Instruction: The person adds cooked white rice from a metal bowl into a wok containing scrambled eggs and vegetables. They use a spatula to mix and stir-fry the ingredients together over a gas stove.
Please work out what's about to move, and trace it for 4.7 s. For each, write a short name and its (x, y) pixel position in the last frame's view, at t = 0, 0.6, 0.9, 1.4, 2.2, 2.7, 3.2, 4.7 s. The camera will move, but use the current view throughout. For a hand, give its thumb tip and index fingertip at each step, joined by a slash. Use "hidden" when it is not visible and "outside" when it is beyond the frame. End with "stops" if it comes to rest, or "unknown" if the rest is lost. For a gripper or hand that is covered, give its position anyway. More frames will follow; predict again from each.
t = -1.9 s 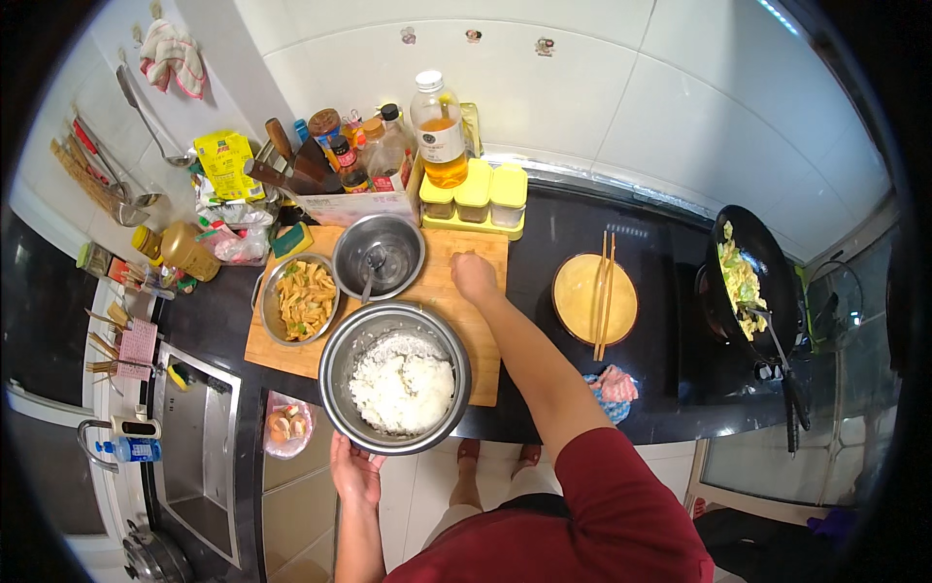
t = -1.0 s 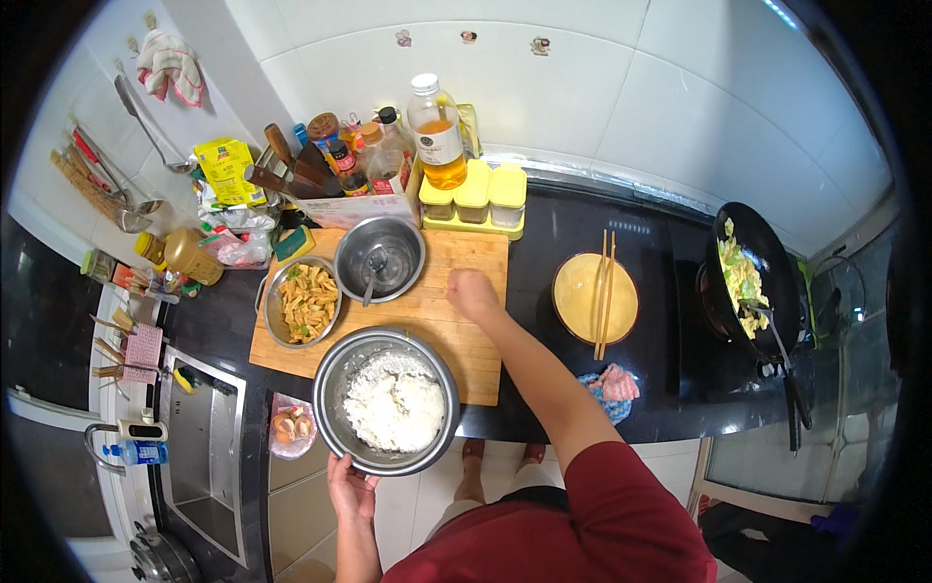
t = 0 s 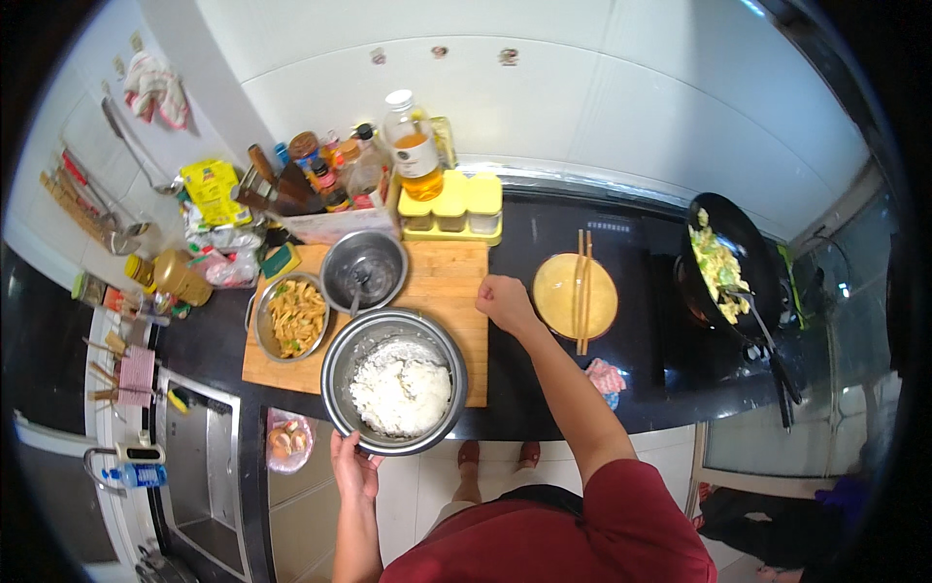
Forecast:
metal rice cooker pot: (393, 382) (411, 367) (411, 367) (411, 367) (411, 367) (411, 367) (411, 367) (416, 360)
metal spatula with black handle: (765, 332) (765, 332) (765, 332) (800, 381) (800, 324) (815, 318) (845, 369) (837, 347)
left hand: (355, 433)/(351, 419) (354, 414)/(335, 395) (551, 433)/(540, 400) (656, 467)/(656, 447) (653, 440)/(652, 423) (671, 453)/(668, 437) (664, 454)/(663, 442) (361, 403)/(357, 395)
right hand: (480, 300)/(483, 298) (790, 374)/(792, 376) (808, 327)/(801, 312) (809, 456)/(817, 431) (825, 392)/(826, 367) (844, 343)/(834, 341) (874, 415)/(873, 390) (855, 402)/(860, 378)

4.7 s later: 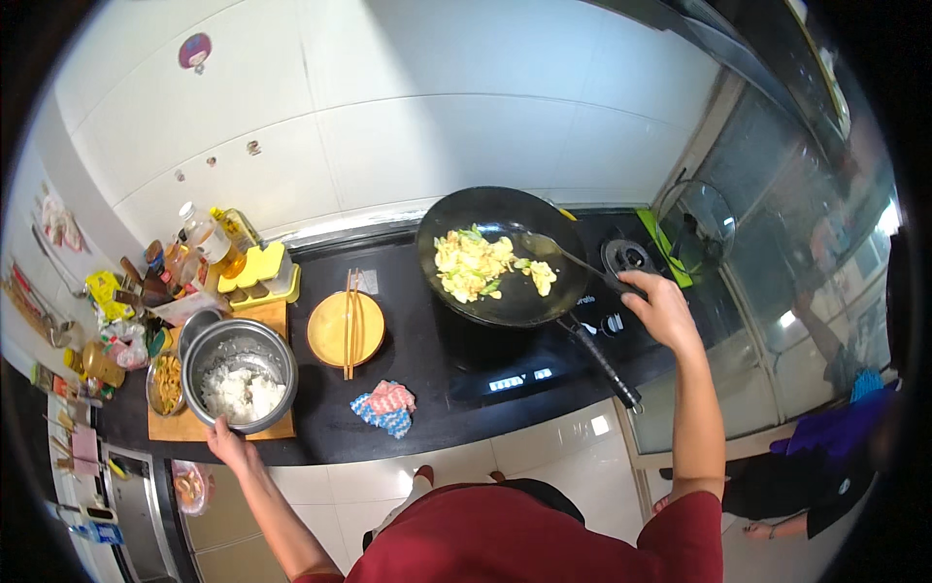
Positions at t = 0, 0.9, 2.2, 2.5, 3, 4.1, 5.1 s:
metal rice cooker pot: (239, 376) (445, 198) (478, 204) (481, 183) (492, 180) (480, 176) (482, 181)
metal spatula with black handle: (580, 262) (599, 261) (559, 220) (543, 240) (548, 220) (547, 240) (543, 217)
left hand: (218, 416)/(215, 412) (400, 195)/(391, 188) (456, 195)/(451, 184) (459, 180)/(456, 166) (470, 180)/(470, 167) (442, 175)/(436, 165) (388, 155)/(416, 161)
right hand: (622, 295)/(620, 274) (647, 316)/(644, 287) (603, 265)/(594, 234) (594, 282)/(579, 260) (575, 263)/(568, 236) (592, 296)/(577, 263) (592, 268)/(571, 249)

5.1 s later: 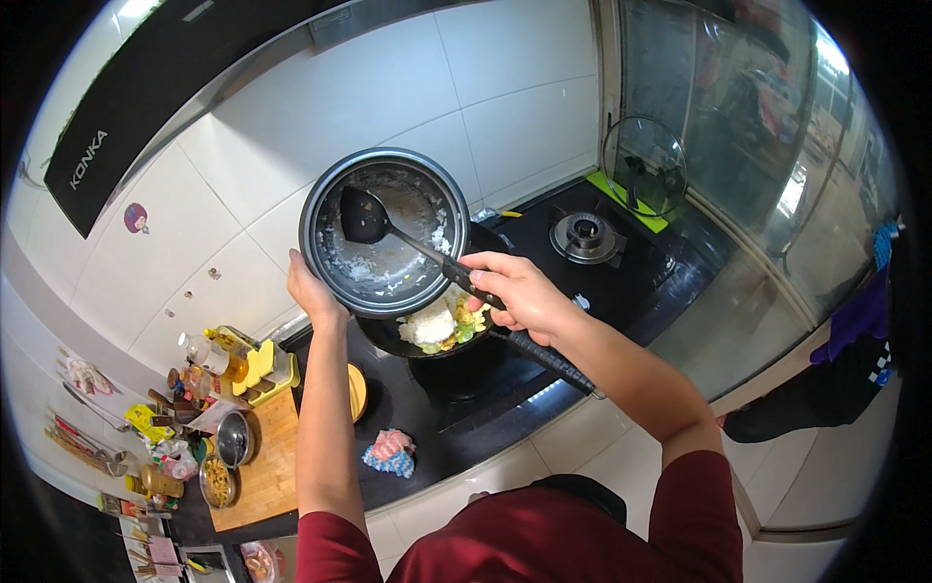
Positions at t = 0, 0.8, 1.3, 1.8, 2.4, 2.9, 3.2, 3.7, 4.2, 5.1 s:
metal rice cooker pot: (384, 233) (404, 236) (407, 232) (417, 231) (415, 240) (406, 238) (404, 234) (396, 235) (398, 237) (388, 228)
metal spatula with black handle: (422, 249) (440, 255) (443, 263) (449, 276) (472, 249) (474, 260) (477, 276) (483, 258) (472, 226) (483, 261)
left hand: (292, 251)/(317, 245) (330, 234)/(339, 264) (334, 237)/(344, 265) (352, 229)/(347, 260) (379, 240)/(361, 263) (387, 243)/(363, 266) (388, 243)/(363, 266) (369, 242)/(353, 267) (361, 234)/(348, 262) (340, 231)/(333, 264)
right hand: (476, 278)/(459, 266) (487, 307)/(477, 275) (487, 315)/(476, 282) (495, 323)/(480, 290) (514, 289)/(498, 262) (530, 301)/(507, 274) (528, 315)/(515, 286) (531, 295)/(521, 270) (535, 276)/(518, 245) (528, 296)/(517, 270)

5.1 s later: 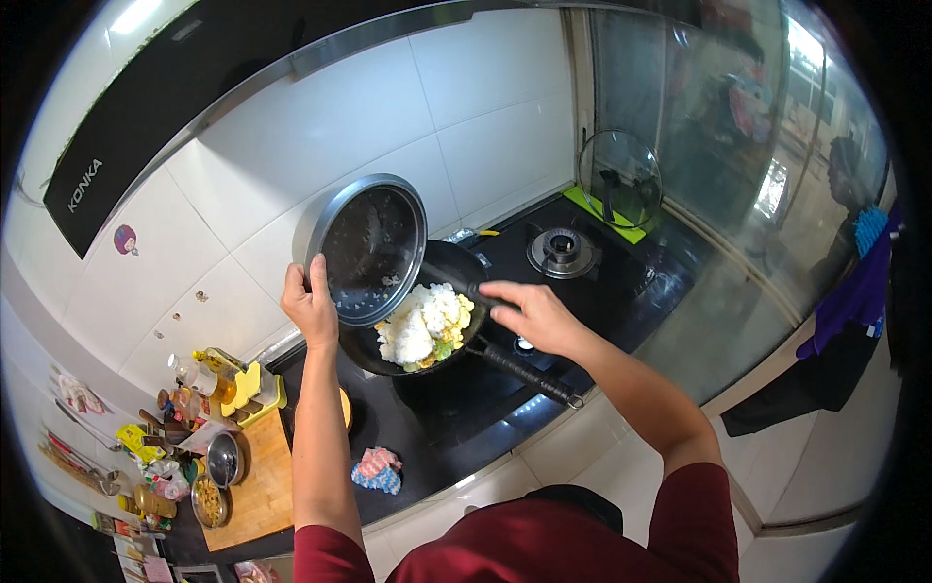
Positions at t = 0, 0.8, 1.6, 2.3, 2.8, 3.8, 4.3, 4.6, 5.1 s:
metal rice cooker pot: (363, 251) (372, 250) (370, 248) (375, 246) (385, 246) (389, 249) (402, 242) (390, 236) (389, 243)
metal spatula with black handle: (454, 280) (389, 266) (403, 286) (424, 310) (414, 292) (416, 296) (443, 246) (459, 272) (458, 231)
left hand: (317, 255)/(312, 286) (298, 260)/(308, 285) (286, 272)/(308, 263) (290, 270)/(309, 270) (313, 262)/(321, 292) (314, 264)/(324, 297) (332, 256)/(337, 289) (319, 254)/(330, 288) (309, 270)/(333, 286)
right hand: (498, 312)/(488, 287) (473, 306)/(441, 277) (467, 336)/(458, 299) (487, 348)/(468, 317) (487, 336)/(466, 301) (490, 337)/(468, 306) (496, 293)/(483, 265) (515, 303)/(497, 278) (527, 286)/(503, 247)

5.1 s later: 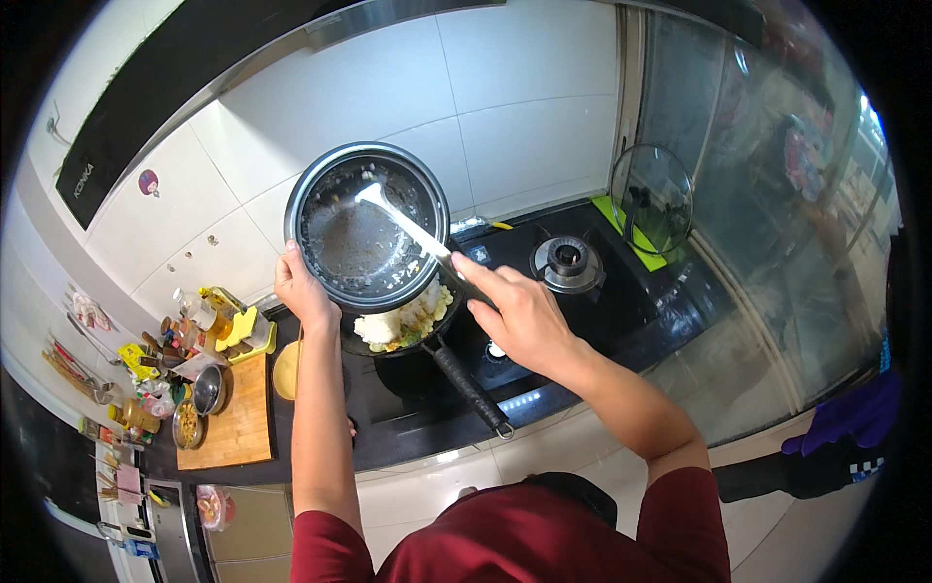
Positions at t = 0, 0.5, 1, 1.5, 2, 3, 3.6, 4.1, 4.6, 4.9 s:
metal spatula with black handle: (417, 233) (408, 233) (401, 261) (381, 282) (419, 290) (438, 265) (452, 258) (455, 231) (457, 231) (448, 233)
left hand: (286, 242)/(306, 260) (297, 239)/(315, 243) (288, 243)/(306, 241) (286, 241)/(302, 245) (297, 242)/(304, 272) (343, 248)/(327, 273) (348, 247)/(329, 270) (326, 246)/(316, 275) (325, 241)/(315, 271) (318, 242)/(313, 271)
right hand: (479, 303)/(461, 258) (469, 286)/(445, 247) (479, 304)/(452, 268) (443, 349)/(425, 298) (486, 342)/(465, 305) (488, 303)/(472, 269) (506, 297)/(489, 263) (504, 277)/(492, 250) (508, 274)/(495, 244) (498, 279)/(483, 253)

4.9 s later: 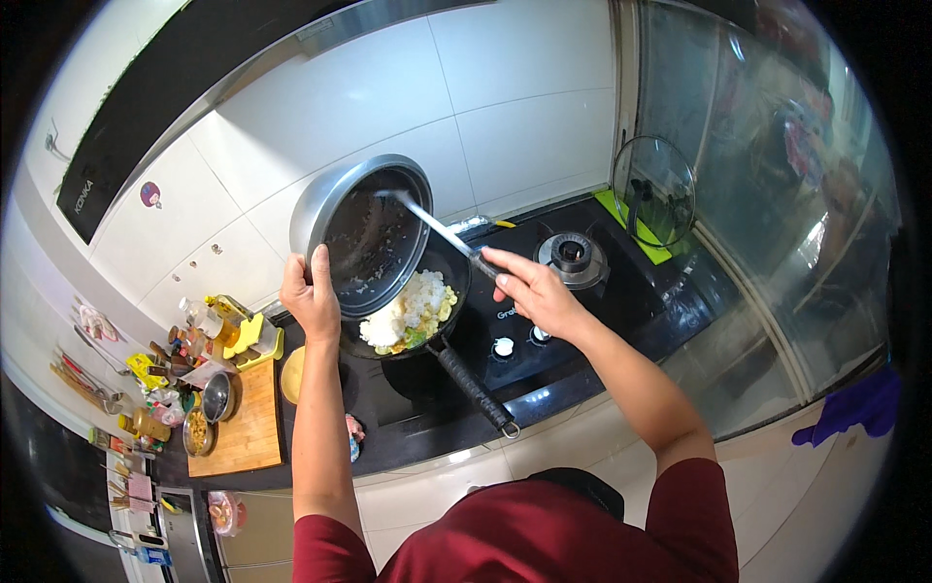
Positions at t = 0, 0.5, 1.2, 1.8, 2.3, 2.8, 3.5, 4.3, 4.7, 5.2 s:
metal spatula with black handle: (449, 235) (465, 254) (457, 257) (419, 276) (430, 268) (431, 293) (412, 292) (406, 286) (418, 262) (383, 273)
left hand: (319, 248)/(315, 277) (321, 247)/(315, 276) (320, 240)/(314, 273) (326, 238)/(320, 269) (336, 248)/(325, 276) (310, 246)/(309, 275) (291, 255)/(296, 287) (285, 257)/(291, 288) (275, 253)/(289, 276) (279, 255)/(293, 274)
right hand: (501, 279)/(485, 253) (498, 282)/(486, 259) (488, 286)/(476, 265) (472, 309)/(457, 280) (481, 299)/(464, 271) (496, 326)/(473, 293) (473, 331)/(460, 295) (471, 330)/(461, 296) (473, 304)/(471, 273) (443, 307)/(429, 280)

